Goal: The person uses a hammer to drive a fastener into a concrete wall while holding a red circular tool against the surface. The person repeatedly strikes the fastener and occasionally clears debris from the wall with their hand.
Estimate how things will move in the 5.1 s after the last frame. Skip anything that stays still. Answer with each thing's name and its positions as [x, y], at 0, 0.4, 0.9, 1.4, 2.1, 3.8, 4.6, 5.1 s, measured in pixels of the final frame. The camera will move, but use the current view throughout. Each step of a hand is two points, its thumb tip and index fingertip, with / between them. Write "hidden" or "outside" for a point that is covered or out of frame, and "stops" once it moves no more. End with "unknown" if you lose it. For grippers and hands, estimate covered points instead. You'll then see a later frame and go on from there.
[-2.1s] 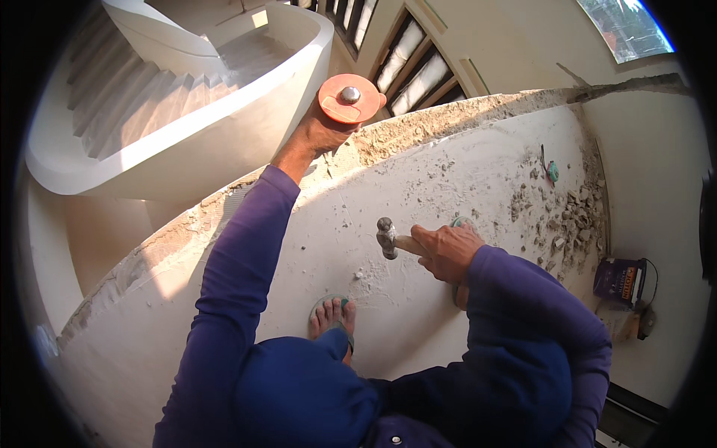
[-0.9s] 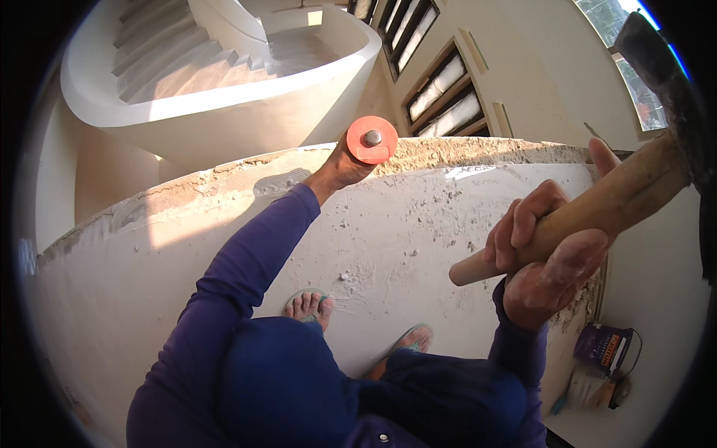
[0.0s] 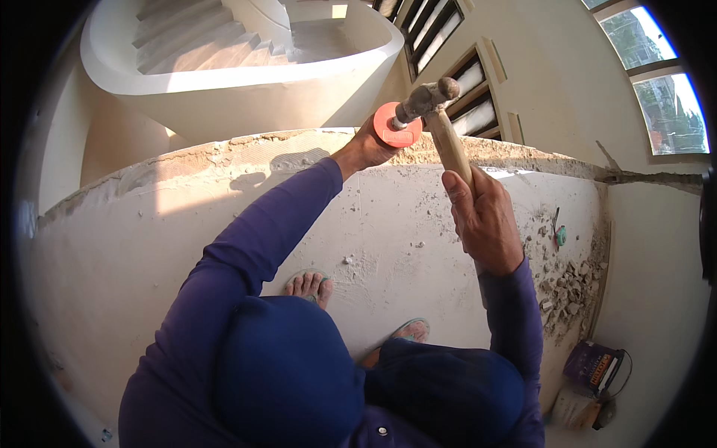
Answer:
wooden-handled ball-peen hammer: [447, 146] [578, 154] [578, 242] [579, 262] [586, 252] [573, 270] [608, 230] [621, 248]
right hand: [448, 174]/[459, 201] [518, 174]/[506, 163] [702, 276]/[675, 201] unknown

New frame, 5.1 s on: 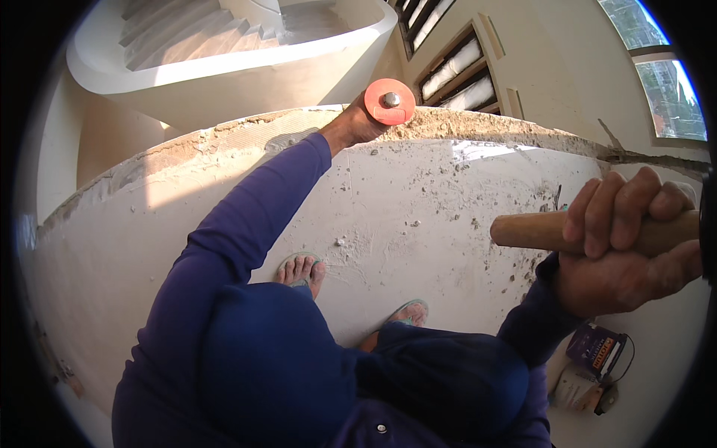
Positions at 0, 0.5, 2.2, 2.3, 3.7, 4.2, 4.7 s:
chisel with red round hand guard: [389, 103] [357, 105] [333, 108] [335, 108] [337, 108] [328, 88] [342, 81]
wooden-handled ball-peen hammer: [633, 233] [447, 189] [405, 238] stops
left hand: [407, 114]/[404, 106] [378, 118]/[376, 112] [364, 109]/[351, 117] [367, 110]/[353, 117] [366, 113]/[349, 122] [357, 81]/[349, 100] [364, 83]/[357, 95]
right hand: [693, 242]/[636, 185] [427, 213]/[435, 226] [395, 119]/[399, 113] [406, 122]/[410, 115] [436, 119]/[436, 118] [419, 250]/[437, 245] [410, 247]/[415, 261]

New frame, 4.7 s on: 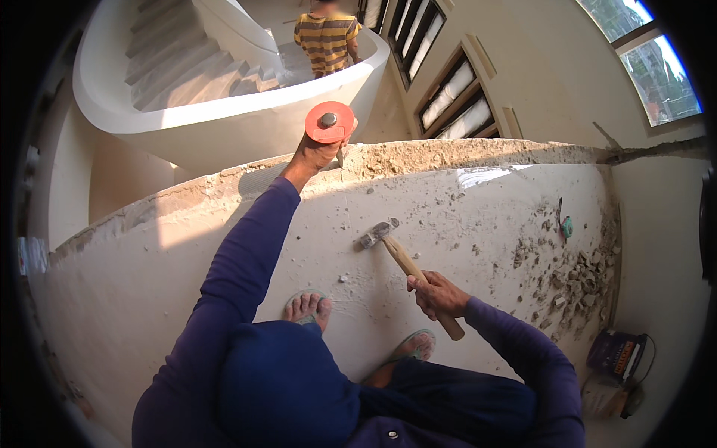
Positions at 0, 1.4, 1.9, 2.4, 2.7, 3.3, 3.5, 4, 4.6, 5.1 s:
chisel with red round hand guard: [330, 125] [339, 141] [341, 140] [334, 144] [343, 142] [342, 141] [332, 143] [344, 142] stops
wooden-handled ball-peen hammer: [408, 265] [620, 190] [525, 261] [521, 33] [385, 165] [363, 158] [376, 124] [377, 161] [380, 153] [373, 156]
left hand: [351, 126]/[346, 137] [359, 150]/[357, 138] [354, 153]/[353, 143] [356, 151]/[352, 143] [365, 145]/[363, 136] [361, 143]/[360, 142] [348, 147]/[347, 144] [363, 146]/[362, 140] stops
right hand: [410, 280]/[417, 292] [584, 220]/[510, 169] unknown

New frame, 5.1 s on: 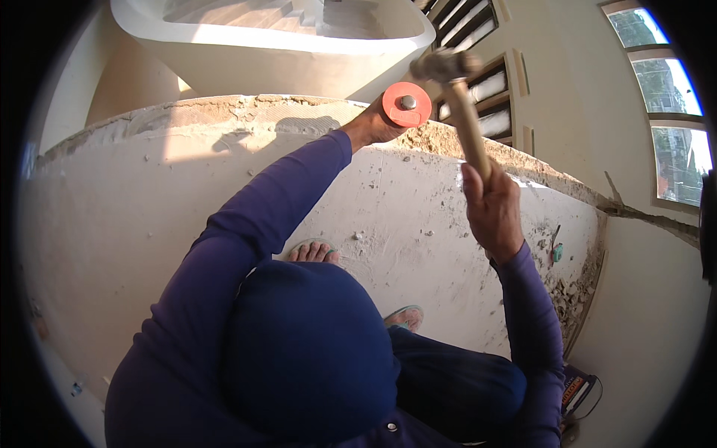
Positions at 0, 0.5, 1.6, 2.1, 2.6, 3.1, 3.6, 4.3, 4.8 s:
chisel with red round hand guard: [406, 106] [396, 106] [386, 112] [379, 111] [362, 106] [347, 105] [358, 106] [358, 110] [350, 94]
wooden-handled ball-peen hammer: [467, 129] [656, 210] [484, 148] [472, 149] [421, 243] [410, 254] [422, 250] stops
left hand: [421, 115]/[421, 107] [413, 120]/[412, 112] [408, 121]/[411, 108] [404, 122]/[405, 108] [390, 115]/[379, 121] [373, 109]/[363, 122] [385, 106]/[370, 124] [386, 114]/[371, 126] [376, 95]/[361, 107]
right hand: [484, 173]/[489, 186] [670, 230]/[614, 176] [452, 166]/[465, 178] [441, 172]/[457, 185] [424, 265]/[437, 260] [414, 270]/[425, 263] [420, 230]/[428, 222] [384, 133]/[400, 113] [402, 140]/[412, 126]

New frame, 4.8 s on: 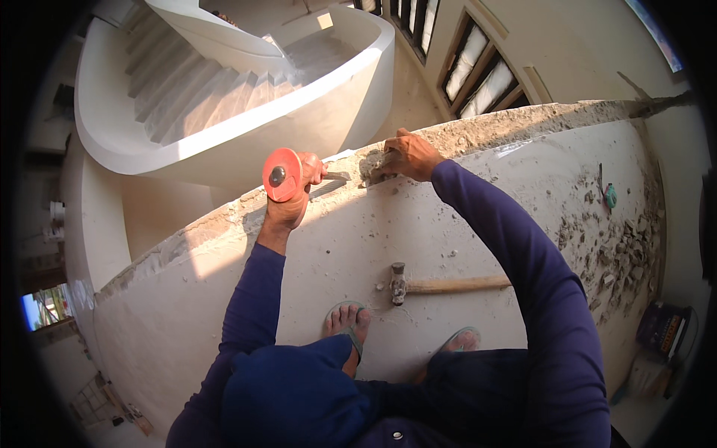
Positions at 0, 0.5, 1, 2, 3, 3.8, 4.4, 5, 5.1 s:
chisel with red round hand guard: [290, 175] [290, 172] [307, 160] [354, 144] [387, 122] [396, 131] [388, 127] [334, 130] [342, 125]
wooden-handled ball-peen hammer: [441, 286] [441, 286] [441, 286] [436, 286] [585, 118] [462, 146] [495, 108] [468, 158] [472, 150]
broken concrete chunk: [375, 166] [548, 195] [608, 265] stops
left hand: [314, 160]/[308, 179] [315, 159]/[312, 176] [332, 142]/[325, 167] [381, 130]/[373, 151] [403, 137]/[394, 120] [416, 149]/[406, 131] [404, 139]/[395, 129] [356, 120]/[348, 129] [364, 120]/[358, 127]
right hand: [385, 171]/[390, 150] [550, 197]/[559, 194] [517, 225]/[521, 212] [448, 292]/[451, 270] [574, 127]/[533, 141] [456, 153]/[481, 165] [457, 119]/[478, 136] [457, 159]/[481, 179] [465, 153]/[486, 179]

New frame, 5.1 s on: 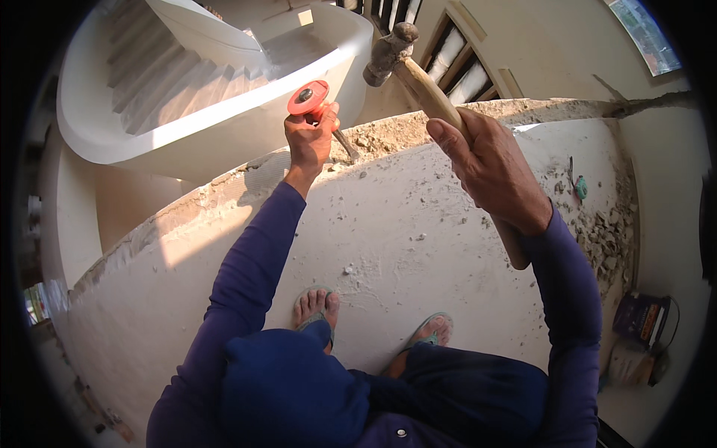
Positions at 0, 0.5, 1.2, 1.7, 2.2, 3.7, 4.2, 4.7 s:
chisel with red round hand guard: [315, 108] [352, 113] [357, 113] [357, 123] [325, 127] [354, 125] stops
wooden-handled ball-peen hammer: [435, 103] [424, 76] [405, 106] [410, 126] [457, 88] [401, 128] [392, 139] [405, 118]
left hand: [337, 103]/[330, 109] [373, 124]/[364, 119] [377, 123]/[367, 113] [371, 130]/[367, 118] [354, 128]/[342, 132] [367, 141]/[374, 118] [368, 141]/[368, 117] [371, 137]/[370, 117]
right hand: [432, 122]/[453, 152] [420, 116]/[443, 123] [408, 128]/[434, 135] [411, 150]/[435, 162] [454, 112]/[457, 145] [402, 156]/[425, 162] [397, 165]/[415, 171] [403, 152]/[421, 157]

